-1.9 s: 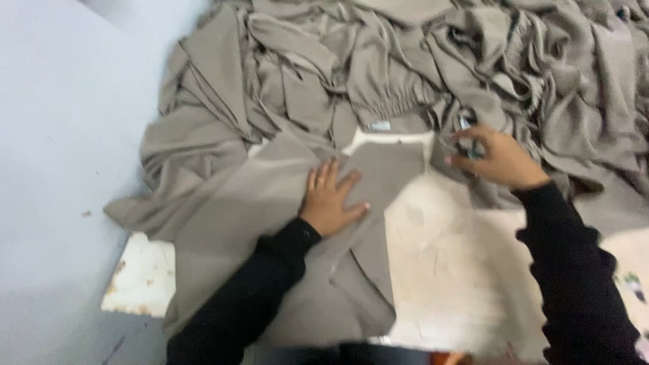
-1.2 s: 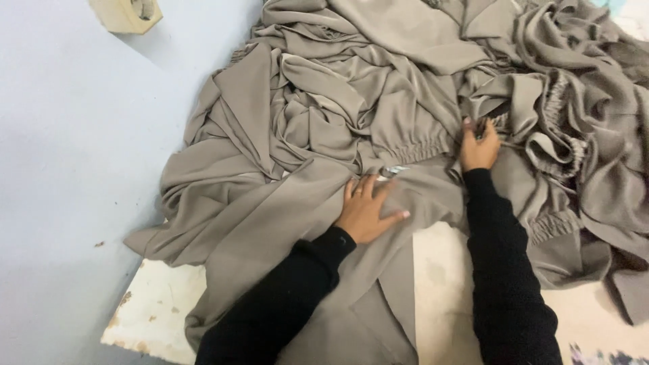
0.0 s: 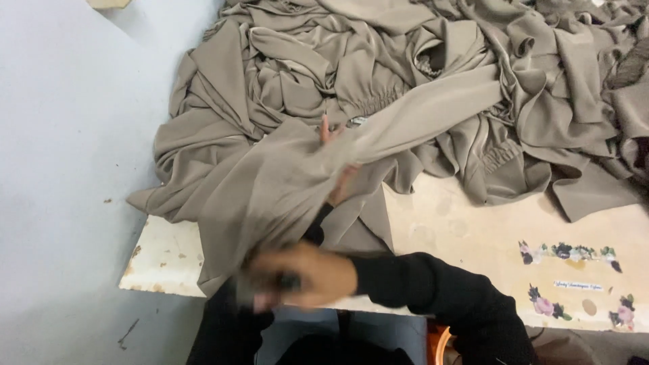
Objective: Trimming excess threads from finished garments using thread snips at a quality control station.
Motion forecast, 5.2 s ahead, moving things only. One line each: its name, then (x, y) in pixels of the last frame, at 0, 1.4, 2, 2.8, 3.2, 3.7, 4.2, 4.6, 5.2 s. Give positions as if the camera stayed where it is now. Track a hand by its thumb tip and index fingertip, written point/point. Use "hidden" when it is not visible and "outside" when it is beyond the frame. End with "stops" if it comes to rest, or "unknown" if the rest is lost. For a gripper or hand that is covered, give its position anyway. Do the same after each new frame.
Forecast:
teal and black thread snips: (284, 282) (405, 212) (411, 215) (457, 266) (413, 186) (423, 181) (410, 198) (408, 202) (404, 198)
taupe garment with elastic waistband: (350, 157) (340, 173) (358, 168) (356, 180) (356, 168) (354, 146) (351, 154) (348, 159) (349, 165)
left hand: (360, 174)/(349, 134) (310, 182)/(282, 161) (363, 170)/(373, 153) (328, 258)/(317, 251) (375, 182)/(382, 183) (348, 186)/(327, 167) (374, 211)/(348, 195) (368, 209)/(343, 186) (371, 219)/(382, 202)
right hand: (263, 304)/(246, 280) (390, 225)/(392, 192) (384, 227)/(399, 197) (437, 271)/(429, 264) (381, 199)/(393, 165) (400, 182)/(399, 184) (370, 217)/(375, 189) (376, 207)/(378, 204) (389, 192)/(391, 192)

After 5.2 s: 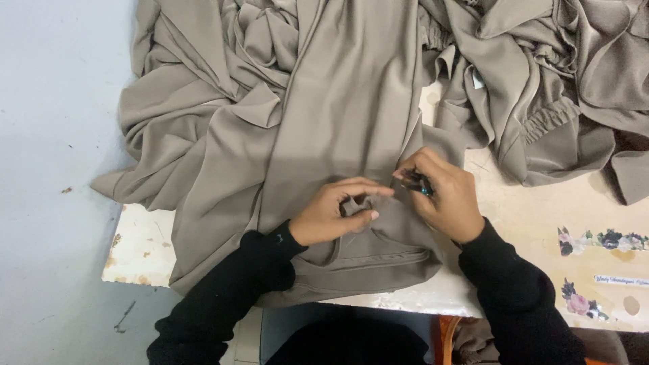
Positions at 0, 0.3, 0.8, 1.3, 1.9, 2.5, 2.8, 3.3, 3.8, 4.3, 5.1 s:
teal and black thread snips: (419, 185) (404, 198) (395, 192) (411, 194) (403, 208) (420, 205) (406, 220) (397, 199) (387, 205) (401, 221) (410, 233)
left hand: (376, 212)/(391, 190) (366, 192)/(371, 158) (369, 198)/(376, 165) (360, 191)/(378, 164) (369, 195)/(392, 188) (360, 193)/(364, 197) (361, 200)/(362, 202) (357, 204)/(361, 207) (355, 205)/(361, 211) (356, 209)/(353, 215) (343, 188)/(332, 215)
right hand: (401, 176)/(403, 176) (380, 200)/(389, 188) (381, 192)/(388, 189) (387, 195)/(396, 186) (386, 213)/(397, 204) (395, 191)/(407, 196) (395, 195)/(402, 208) (391, 201)/(402, 196) (382, 206)/(392, 202) (385, 212)/(387, 207) (384, 252)/(378, 221)

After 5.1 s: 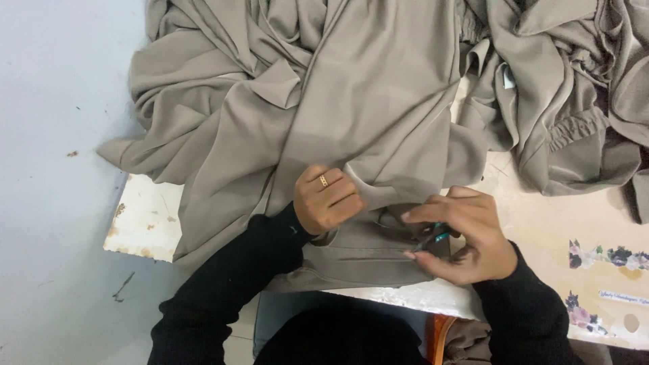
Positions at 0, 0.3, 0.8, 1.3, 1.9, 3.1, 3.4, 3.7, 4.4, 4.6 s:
teal and black thread snips: (434, 236) (415, 250) (386, 272) (456, 193) (459, 173) (467, 198) (566, 160) (623, 146) (607, 129) (570, 138)
taupe garment with elastic waistband: (373, 137) (374, 139) (373, 135) (375, 133) (375, 134) (370, 141) (389, 155) (401, 163) (393, 146) (390, 156)
left hand: (366, 182)/(350, 208) (360, 183)/(349, 209) (363, 207)/(357, 218) (386, 195)/(367, 182) (359, 167)/(349, 158) (375, 199)/(387, 176) (361, 201)/(378, 190) (338, 204)/(347, 195) unknown
right hand: (404, 252)/(401, 220) (390, 235)/(379, 222) (382, 269)/(367, 253) (420, 199)/(419, 170) (426, 183)/(461, 155) (444, 192)/(437, 183) (551, 135)/(561, 142) (617, 128)/(628, 138) (586, 106)/(601, 116) (548, 125)/(568, 129)

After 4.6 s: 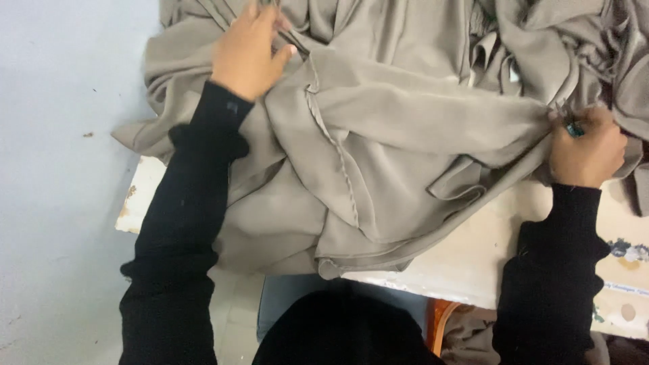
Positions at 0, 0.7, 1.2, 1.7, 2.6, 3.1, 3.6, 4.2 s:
teal and black thread snips: (574, 128) (579, 120) (583, 113) (559, 118) (553, 189) (512, 152) (469, 167) (450, 168)
taupe garment with elastic waistband: (396, 142) (385, 134) (377, 128) (372, 128) (371, 102) (366, 101) (354, 96) (352, 96)
left hand: (292, 48)/(281, 33) (232, 110)/(237, 86) (370, 247)/(373, 216) (217, 83)/(207, 35) (371, 106)/(368, 99) (397, 118)/(362, 63) (380, 125)/(376, 101) (382, 130)/(361, 92)
right hand: (553, 115)/(572, 120) (557, 115)/(567, 132) (563, 107)/(565, 118) (539, 103)/(533, 106) (510, 152)/(521, 147) (472, 129)/(474, 136) (444, 147)/(449, 148) (435, 154)/(440, 154)

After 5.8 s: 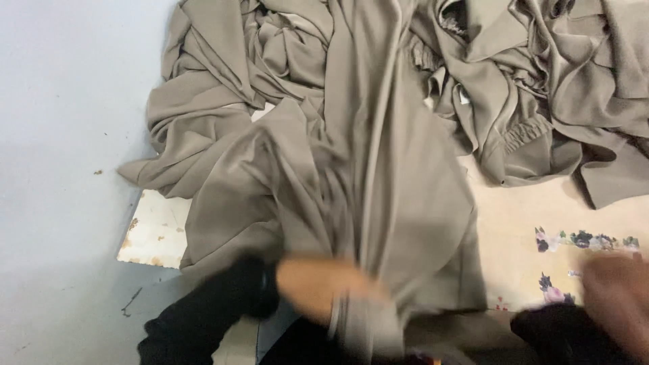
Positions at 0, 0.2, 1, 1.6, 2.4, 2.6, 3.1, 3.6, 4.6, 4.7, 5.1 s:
teal and black thread snips: hidden hidden (432, 170) (417, 157) (402, 172) (411, 170) (412, 173) (409, 170) (415, 175) (417, 173) (392, 205)
taupe garment with elastic waistband: (385, 188) (365, 204) (356, 218) (352, 211) (349, 217) (348, 218) (348, 217) (349, 216) (352, 218) (353, 216) (363, 214)
left hand: (359, 318)/(382, 312) outside (383, 173)/(381, 161) (371, 164)/(366, 157) (368, 166)/(362, 161) (363, 167)/(354, 159) (367, 173)/(348, 173) (367, 174)/(345, 173) (365, 175)/(347, 175) (364, 170)/(342, 164) (359, 170)/(389, 203)
right hand: (527, 181)/(548, 138) (419, 161)/(442, 107) (398, 190)/(391, 138) (401, 170)/(416, 144) (392, 174)/(400, 166) (397, 171)/(407, 159) (400, 172)/(409, 156) (393, 170)/(410, 161) (392, 175)/(396, 160) (396, 169)/(396, 166) (398, 170)/(404, 191)

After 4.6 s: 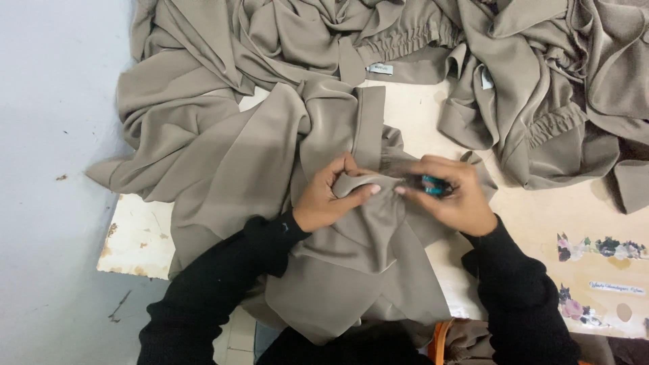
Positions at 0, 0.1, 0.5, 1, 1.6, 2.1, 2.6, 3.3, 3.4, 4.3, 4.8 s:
teal and black thread snips: (430, 185) (432, 182) (402, 221) (397, 212) (398, 178) (390, 182) (386, 201) (379, 185) (379, 185) (462, 180) (640, 128)
taupe garment with elastic waistband: (355, 233) (356, 231) (368, 229) (362, 220) stops
left hand: (370, 182)/(349, 182) (370, 178)/(343, 173) (363, 178)/(397, 211) (362, 171)/(361, 175) (354, 170)/(365, 167) (355, 167)/(364, 174) (357, 176)/(363, 177) (356, 164)/(362, 155) (354, 170)/(359, 163) (378, 199)/(376, 198) (372, 202)/(369, 202)
right hand: (402, 183)/(408, 166) (408, 174)/(407, 172) (410, 180)/(416, 204) (376, 208)/(376, 182) (389, 181)/(398, 170) (384, 185)/(388, 177) (383, 205)/(384, 182) (384, 184)/(386, 174) (384, 184)/(385, 174) (433, 170)/(428, 178) (602, 123)/(589, 121)

